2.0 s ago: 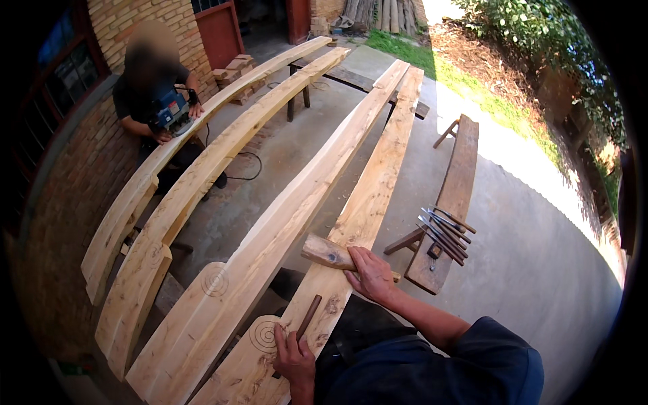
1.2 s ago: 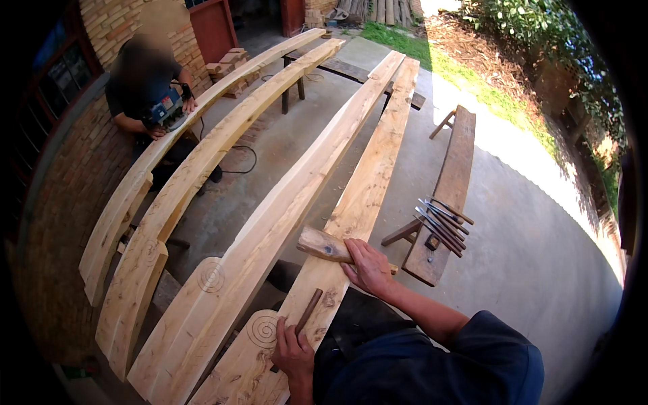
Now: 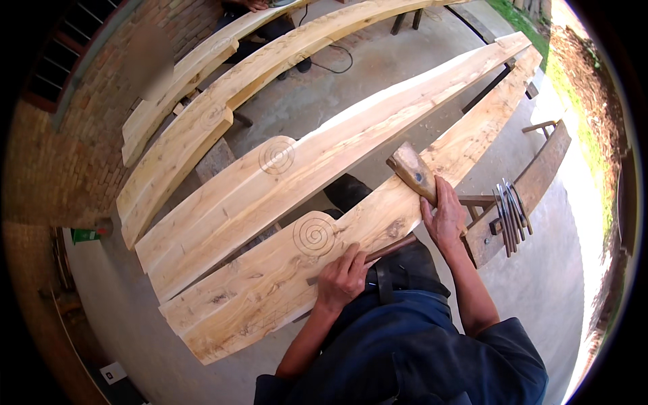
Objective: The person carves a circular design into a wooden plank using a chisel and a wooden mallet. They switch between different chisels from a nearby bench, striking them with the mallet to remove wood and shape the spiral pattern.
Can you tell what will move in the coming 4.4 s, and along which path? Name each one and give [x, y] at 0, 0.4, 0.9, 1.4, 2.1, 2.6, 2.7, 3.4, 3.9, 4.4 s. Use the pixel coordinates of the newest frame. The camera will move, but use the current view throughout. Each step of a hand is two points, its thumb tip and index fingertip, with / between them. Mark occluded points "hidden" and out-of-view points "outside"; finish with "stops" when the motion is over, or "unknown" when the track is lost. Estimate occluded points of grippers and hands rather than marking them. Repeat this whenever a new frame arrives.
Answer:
wood-handled chisel: [363, 260] [356, 259] [362, 255] [398, 197] [389, 185] [382, 180] [382, 179] [380, 183] stops
wooden mallet: [425, 185] [424, 184] [423, 184] [484, 184] [454, 173] [456, 150] [444, 147] [445, 153] [445, 150] [454, 156]
left hand: [361, 265]/[361, 252] [358, 264]/[355, 252] [364, 259]/[361, 247] [407, 202]/[400, 183] [397, 187]/[388, 172] [392, 182]/[383, 168] [392, 181]/[383, 169] [392, 180]/[382, 173] [390, 181]/[382, 174] [390, 182]/[382, 179]
right hand: [426, 200]/[439, 175] [426, 199]/[439, 176] [426, 199]/[439, 175] [478, 177]/[472, 170] [442, 164]/[446, 164] [439, 146]/[446, 140] [434, 147]/[440, 137] [436, 153]/[438, 138] [435, 159]/[437, 142] [438, 162]/[439, 145]

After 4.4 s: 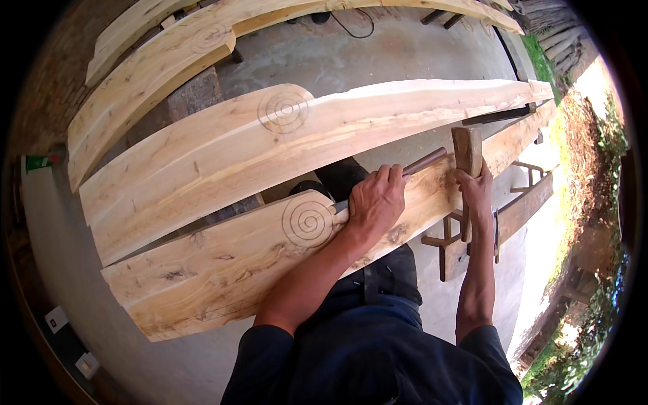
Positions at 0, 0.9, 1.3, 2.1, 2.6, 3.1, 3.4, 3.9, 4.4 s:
wood-handled chisel: [392, 179] [405, 180] [392, 162] [380, 155] [378, 156] [378, 235] [273, 234] [267, 235] [272, 258]
wooden mallet: [469, 176] [460, 189] [461, 185] [452, 121] [455, 118] [453, 179] [445, 184] stops
left hand: [403, 181]/[397, 174] [419, 183]/[414, 169] [404, 162]/[397, 148] [394, 153]/[387, 141] [392, 151]/[385, 142] [401, 234]/[383, 208] [285, 221]/[276, 197] [277, 222]/[280, 201] [288, 250]/[275, 226]
right hand: [452, 175]/[456, 158] [448, 182]/[454, 171] [447, 182]/[454, 170] [444, 128]/[450, 104] [443, 128]/[448, 108] [438, 177]/[457, 159] [434, 182]/[454, 163] stops

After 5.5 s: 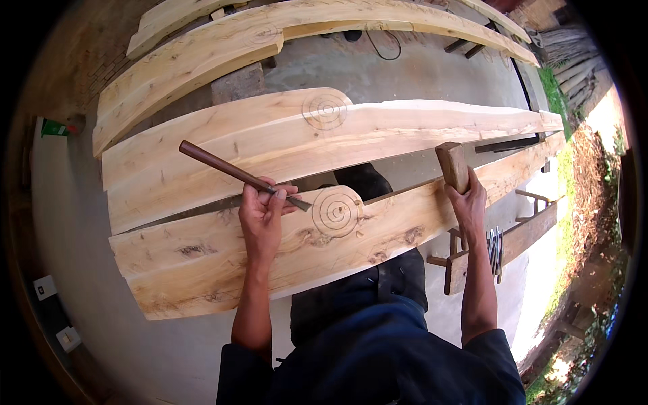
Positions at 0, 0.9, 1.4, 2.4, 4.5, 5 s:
wood-handled chisel: [246, 177] [261, 154] [264, 154] [253, 159] [237, 205] [245, 182]
wooden mallet: [459, 182] [252, 57] [226, 71] [236, 65] [344, 105] [325, 124]
left hand: [279, 187]/[271, 180] [289, 170]/[284, 164] [294, 170]/[289, 164] [285, 169]/[279, 166] [273, 198]/[268, 196] [276, 183]/[273, 180]
right hand: [447, 187]/[457, 168] [249, 79]/[231, 54] [217, 80]/[191, 85] [222, 82]/[197, 74] [331, 124]/[312, 79] [315, 142]/[290, 100]

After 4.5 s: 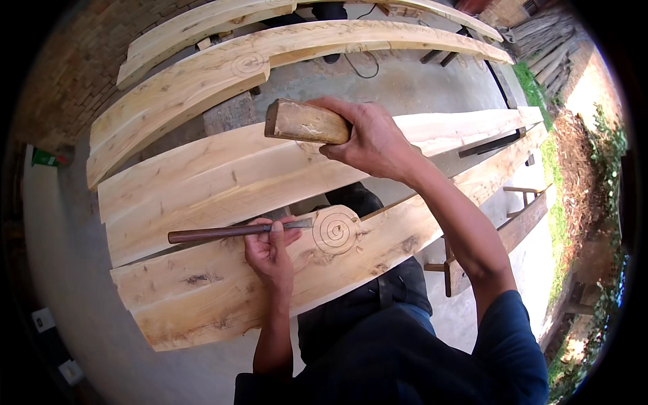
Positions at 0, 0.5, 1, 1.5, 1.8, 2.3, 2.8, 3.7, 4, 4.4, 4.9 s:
wood-handled chisel: [241, 231] [246, 209] [248, 197] [254, 196] [254, 195] [237, 204] [248, 196] [252, 192] [254, 192] [254, 190] [242, 216]
wooden mallet: [338, 130] [323, 149] [244, 103] [211, 111] [203, 112] [225, 113] [223, 116] [195, 113] [201, 109] [221, 103] [223, 127]
left hand: [276, 222]/[270, 221] [277, 208]/[273, 205] [280, 204]/[278, 202] [288, 204]/[284, 201] [286, 203]/[283, 201] [268, 201]/[260, 196] [278, 199]/[270, 196] [283, 199]/[276, 193] [284, 198]/[279, 194] [286, 198]/[280, 194] [270, 213]/[263, 212]
right hand: [328, 149]/[308, 107] [314, 166]/[289, 128] [234, 112]/[202, 97] [200, 132]/[182, 135] [196, 127]/[177, 131] [217, 125]/[188, 122] [214, 127]/[184, 127] [189, 126]/[170, 131] [195, 120]/[174, 117] [210, 119]/[183, 112] [216, 143]/[186, 133]

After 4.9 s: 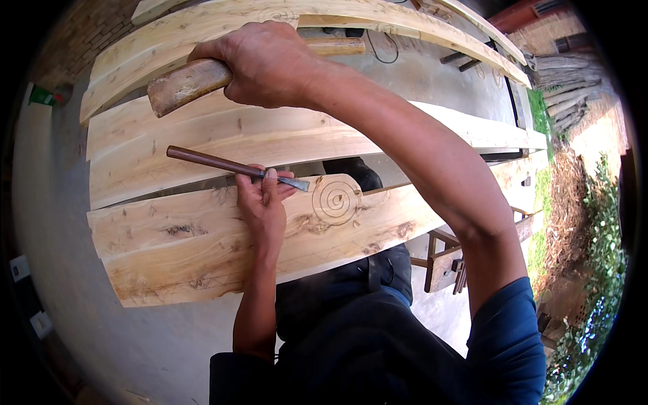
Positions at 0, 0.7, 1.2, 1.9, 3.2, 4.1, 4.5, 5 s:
wood-handled chisel: [239, 168] [243, 162] [246, 161] [245, 165] [237, 200] [239, 190] [242, 188] [263, 196]
wooden mallet: [243, 67] [201, 48] [184, 55] [211, 51] [162, 105] [145, 121] [170, 112] [171, 94]
left hand: [270, 169]/[262, 168] [277, 168]/[269, 165] [279, 168]/[272, 163] [284, 171]/[276, 166] [271, 191]/[263, 190] [276, 188]/[269, 183] [277, 186]/[270, 182] [305, 204]/[297, 196]
right hand: [233, 81]/[201, 67] [183, 66]/[161, 53] [171, 70]/[160, 70] [203, 65]/[172, 51] [156, 119]/[121, 117] [139, 142]/[128, 147] [157, 135]/[135, 143] [167, 119]/[142, 127]

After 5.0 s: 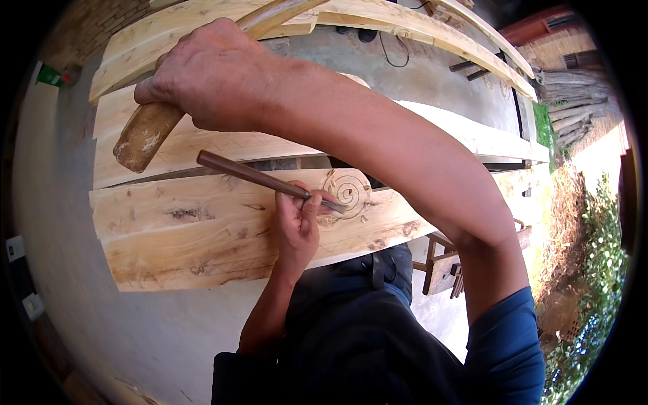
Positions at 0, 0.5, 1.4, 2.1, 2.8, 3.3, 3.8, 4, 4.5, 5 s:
wood-handled chisel: [274, 184] [247, 170] [257, 161] [195, 221] [199, 232] [235, 230] [244, 214] [245, 213] [247, 211] [247, 206]
wooden mallet: [198, 69] [224, 74] [237, 63] [432, 217] [431, 213] [431, 213] [421, 204] [423, 204] [379, 225] [308, 156]
left hand: [316, 195]/[309, 186] [281, 169]/[274, 167] [292, 166]/[284, 163] [221, 212]/[214, 209] [222, 216]/[215, 216] [252, 218]/[250, 213] [265, 204]/[263, 201] [267, 204]/[265, 199] [272, 202]/[270, 196] [275, 199]/[273, 194]
right hand: [188, 97]/[161, 102] [207, 101]/[182, 103] [214, 92]/[190, 96] [417, 221]/[437, 192] [325, 201]/[326, 171] [388, 226]/[388, 213] [404, 207]/[424, 180] [421, 182]/[415, 171] [363, 202]/[347, 183] [288, 162]/[261, 136]

